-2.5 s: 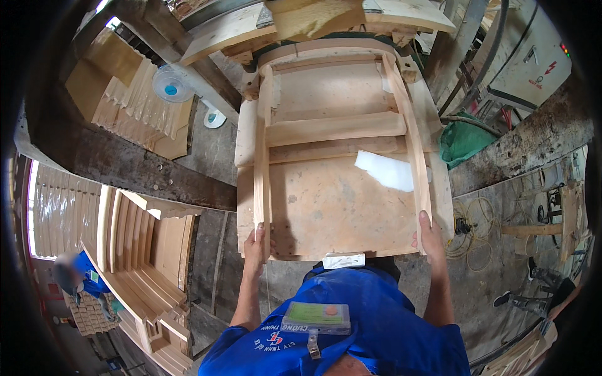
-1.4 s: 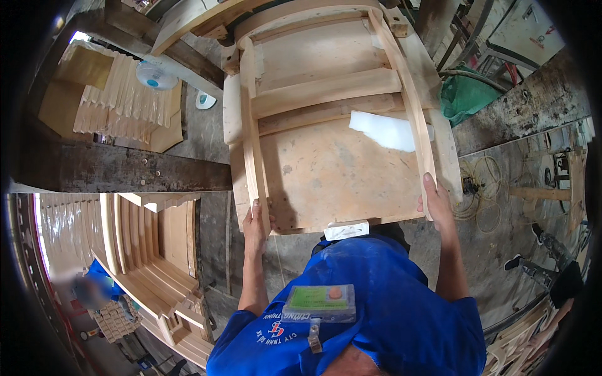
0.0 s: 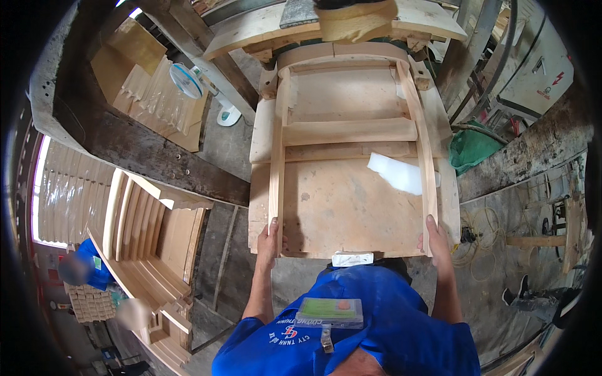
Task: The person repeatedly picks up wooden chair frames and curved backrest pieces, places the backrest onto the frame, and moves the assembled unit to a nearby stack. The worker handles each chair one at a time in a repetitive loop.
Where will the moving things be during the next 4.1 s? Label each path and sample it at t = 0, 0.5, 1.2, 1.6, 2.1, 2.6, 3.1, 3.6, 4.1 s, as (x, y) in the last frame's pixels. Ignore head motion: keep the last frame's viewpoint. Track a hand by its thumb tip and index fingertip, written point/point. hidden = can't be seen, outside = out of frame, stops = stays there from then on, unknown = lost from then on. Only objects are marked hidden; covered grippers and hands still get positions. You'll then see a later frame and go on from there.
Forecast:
wooden chair frame with curved backrest: (350, 132) (353, 130) (356, 129) (354, 130) (354, 132) (352, 133) (354, 146) (362, 159) (359, 170)
left hand: (274, 219)/(281, 225) (264, 213)/(284, 227) (263, 220)/(278, 232) (260, 221)/(275, 232) (268, 220)/(281, 230) (260, 222)/(275, 230) (246, 234)/(264, 242) (236, 218)/(237, 222) (297, 159)/(314, 159)
right hand: (430, 217)/(423, 225) (430, 222)/(419, 227) (428, 223)/(420, 229) (428, 222)/(420, 230) (432, 221)/(423, 228) (430, 227)/(419, 232) (425, 249)/(413, 254) (416, 270)/(408, 273) (417, 283)/(408, 284)

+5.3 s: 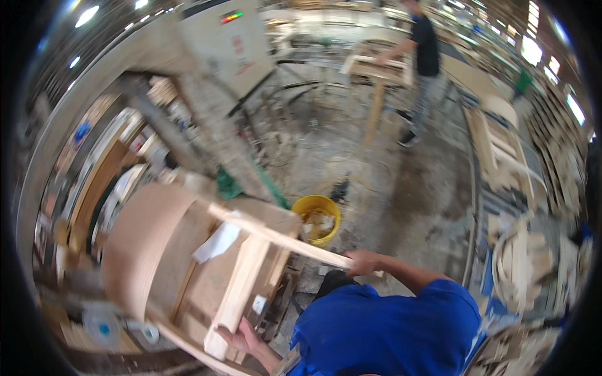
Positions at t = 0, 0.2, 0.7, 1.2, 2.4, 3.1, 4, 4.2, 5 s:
wooden chair frame with curved backrest: (240, 287) (260, 290) (333, 278) (416, 145) (496, 128) (505, 163) (507, 175) (510, 175) (516, 183)
left hand: (213, 328)/(213, 311) (243, 342)/(238, 326) (329, 325)/(315, 303) (441, 151)/(443, 144) (457, 93)/(453, 93) (474, 110)/(471, 111) (488, 118)/(486, 120) (492, 122)/(489, 123) (494, 125)/(495, 125)
right hand: (347, 277)/(346, 264) (356, 281)/(356, 267) (418, 288)/(421, 281) (469, 227)/(472, 223) (504, 166)/(507, 168) (499, 160)/(501, 165) (496, 166)/(497, 171) (503, 168)/(504, 173) (507, 174)/(510, 181)

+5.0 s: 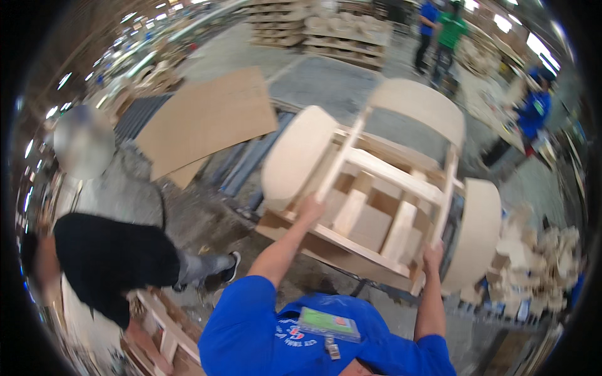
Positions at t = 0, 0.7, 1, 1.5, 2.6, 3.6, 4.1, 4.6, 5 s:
wooden chair frame with curved backrest: (395, 176) (403, 182) (410, 194) stops
left hand: (319, 203)/(313, 194) (316, 210)/(310, 198) (314, 256)/(293, 243) (430, 339)/(425, 341) (497, 362)/(495, 362) unknown
right hand: (421, 240)/(427, 235) (414, 260)/(426, 253) (398, 321)/(413, 308) outside outside unknown

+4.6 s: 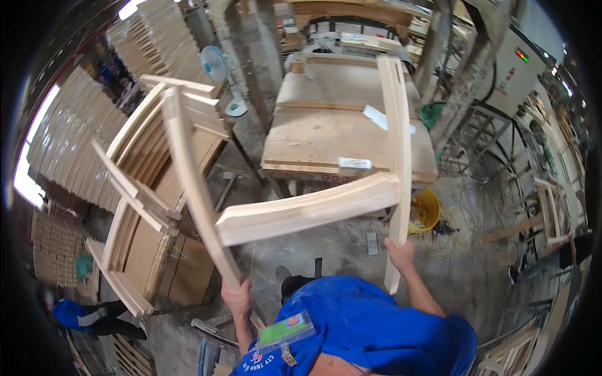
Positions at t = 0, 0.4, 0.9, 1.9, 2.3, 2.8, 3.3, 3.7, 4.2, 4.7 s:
H-shaped wooden chair frame: (309, 209) (349, 154) (358, 154) (372, 158) stops
curved wooden backrest panel: outside outside outside outside outside hidden (465, 352) (561, 280) (489, 206) (454, 143)
left hand: (243, 279)/(236, 275) (283, 192)/(279, 196) (311, 144)/(306, 146) (443, 237)/(442, 231) (439, 270)/(439, 265) (467, 311)/(478, 306) (457, 351)/(473, 352) (524, 320)/(527, 313) (514, 280)/(515, 275) (371, 132)/(370, 112)
right hand: (383, 240)/(390, 233) (398, 206)/(404, 208) (395, 211)/(403, 212) outside outside unknown

